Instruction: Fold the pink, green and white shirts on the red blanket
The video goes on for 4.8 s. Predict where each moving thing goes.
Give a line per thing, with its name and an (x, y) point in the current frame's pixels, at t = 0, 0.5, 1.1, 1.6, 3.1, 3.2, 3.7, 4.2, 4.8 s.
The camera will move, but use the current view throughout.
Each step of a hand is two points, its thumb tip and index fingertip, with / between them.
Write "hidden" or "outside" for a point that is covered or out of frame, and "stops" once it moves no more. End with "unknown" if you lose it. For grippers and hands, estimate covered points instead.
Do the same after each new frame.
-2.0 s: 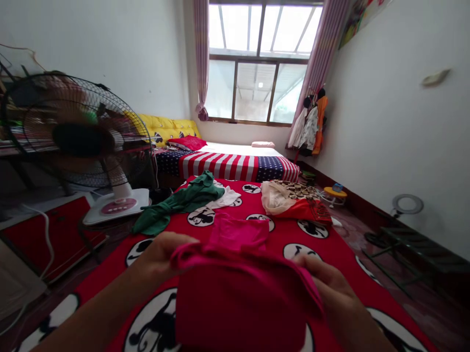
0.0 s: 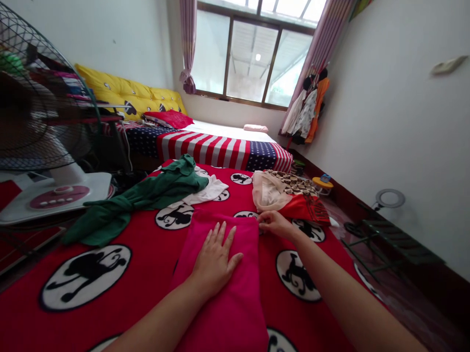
pink shirt: (224, 279) (226, 277) (217, 290) (216, 287) (262, 240) (273, 263) (270, 269) (280, 275) (291, 190)
left hand: (240, 253)/(235, 228) (242, 256)/(241, 232) (220, 235)/(221, 220) (214, 231)/(212, 213) (182, 205)/(202, 209) (196, 210)/(204, 212) (234, 250)/(225, 231) (240, 267)/(251, 237) (266, 197)/(267, 192)
right hand: (257, 225)/(257, 226) (258, 219)/(252, 215) (229, 241)/(222, 225) (219, 251)/(226, 225) (303, 214)/(296, 216) (314, 248)/(311, 248) (314, 278)/(312, 258) (332, 273)/(324, 244) (325, 194)/(329, 186)

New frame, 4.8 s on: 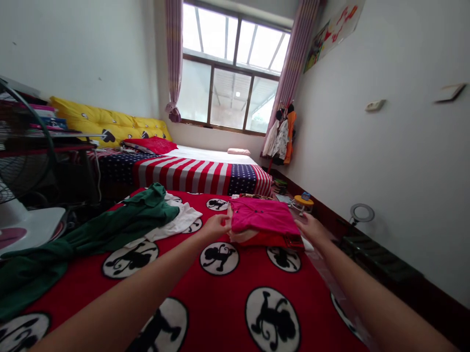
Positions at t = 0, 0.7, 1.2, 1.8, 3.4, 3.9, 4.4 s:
green shirt: (103, 235) (103, 235) (103, 235) (103, 235) (123, 213) (171, 323) (187, 321)
left hand: (235, 225)/(236, 220) (189, 320)/(200, 289) (189, 320)/(198, 290) (191, 317)/(199, 288) (121, 192)/(129, 196) outside outside
right hand: (294, 218)/(297, 208) (194, 318)/(197, 285) (199, 312)/(199, 287) (199, 311)/(199, 287) (200, 309)/(200, 290) (219, 303)/(217, 287) (240, 284)/(239, 280)

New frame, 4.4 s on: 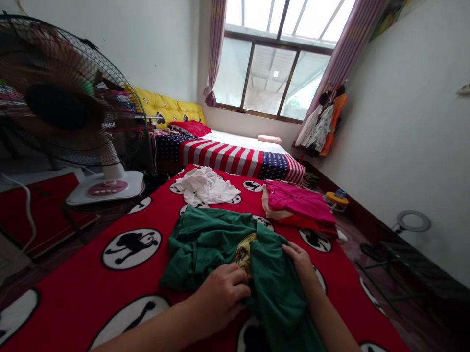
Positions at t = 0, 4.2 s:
green shirt: (239, 259) (245, 253)
left hand: (246, 302)/(251, 298) (193, 165)/(187, 165)
right hand: (280, 244)/(278, 243) (309, 206)/(308, 201)

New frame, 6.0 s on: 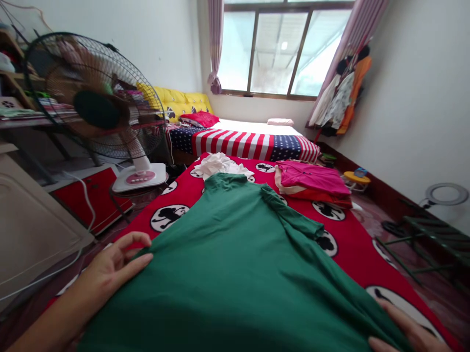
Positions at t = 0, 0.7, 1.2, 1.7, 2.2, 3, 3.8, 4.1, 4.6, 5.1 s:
green shirt: (239, 269) (251, 240) (252, 238) (251, 244) (254, 240) (255, 234) (244, 230) (251, 234) stops
left hand: (157, 252)/(149, 246) (251, 223)/(251, 205) (260, 226)/(258, 209) (255, 218)/(248, 204) (237, 209)/(235, 201) (249, 194)/(248, 185) (205, 184)/(204, 186) (237, 194)/(238, 196) (231, 203)/(231, 203) (231, 204)/(228, 201)

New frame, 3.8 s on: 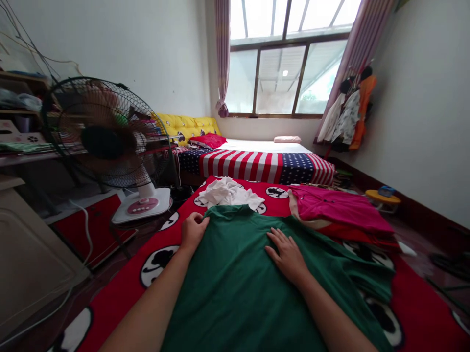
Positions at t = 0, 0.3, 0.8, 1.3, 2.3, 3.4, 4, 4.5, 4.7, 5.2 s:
green shirt: (257, 284) (267, 294) (268, 295) (265, 295) (265, 293) outside outside outside outside outside
left hand: (209, 218)/(208, 220) (247, 235)/(247, 238) (239, 245)/(240, 246) (239, 246)/(236, 240) (235, 256)/(250, 251) outside outside outside outside outside

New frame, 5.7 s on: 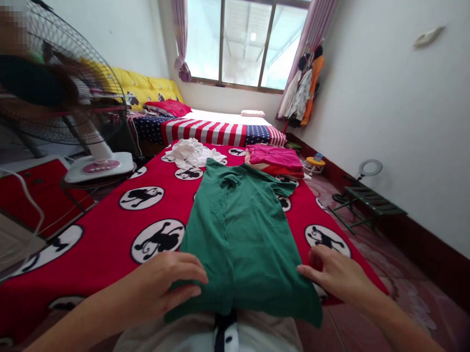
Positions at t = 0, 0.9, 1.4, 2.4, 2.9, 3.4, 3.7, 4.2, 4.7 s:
green shirt: (242, 237) (234, 207) (230, 204) (222, 227) (227, 231) (225, 220) (229, 207) (229, 198) (230, 197)
left hand: (200, 291)/(210, 289) (252, 248)/(263, 245) (260, 243)/(250, 243) (237, 220)/(241, 217) (242, 184)/(239, 179) (232, 181)/(228, 173) (228, 174)/(226, 171) (230, 174)/(234, 168) (224, 175)/(230, 177)

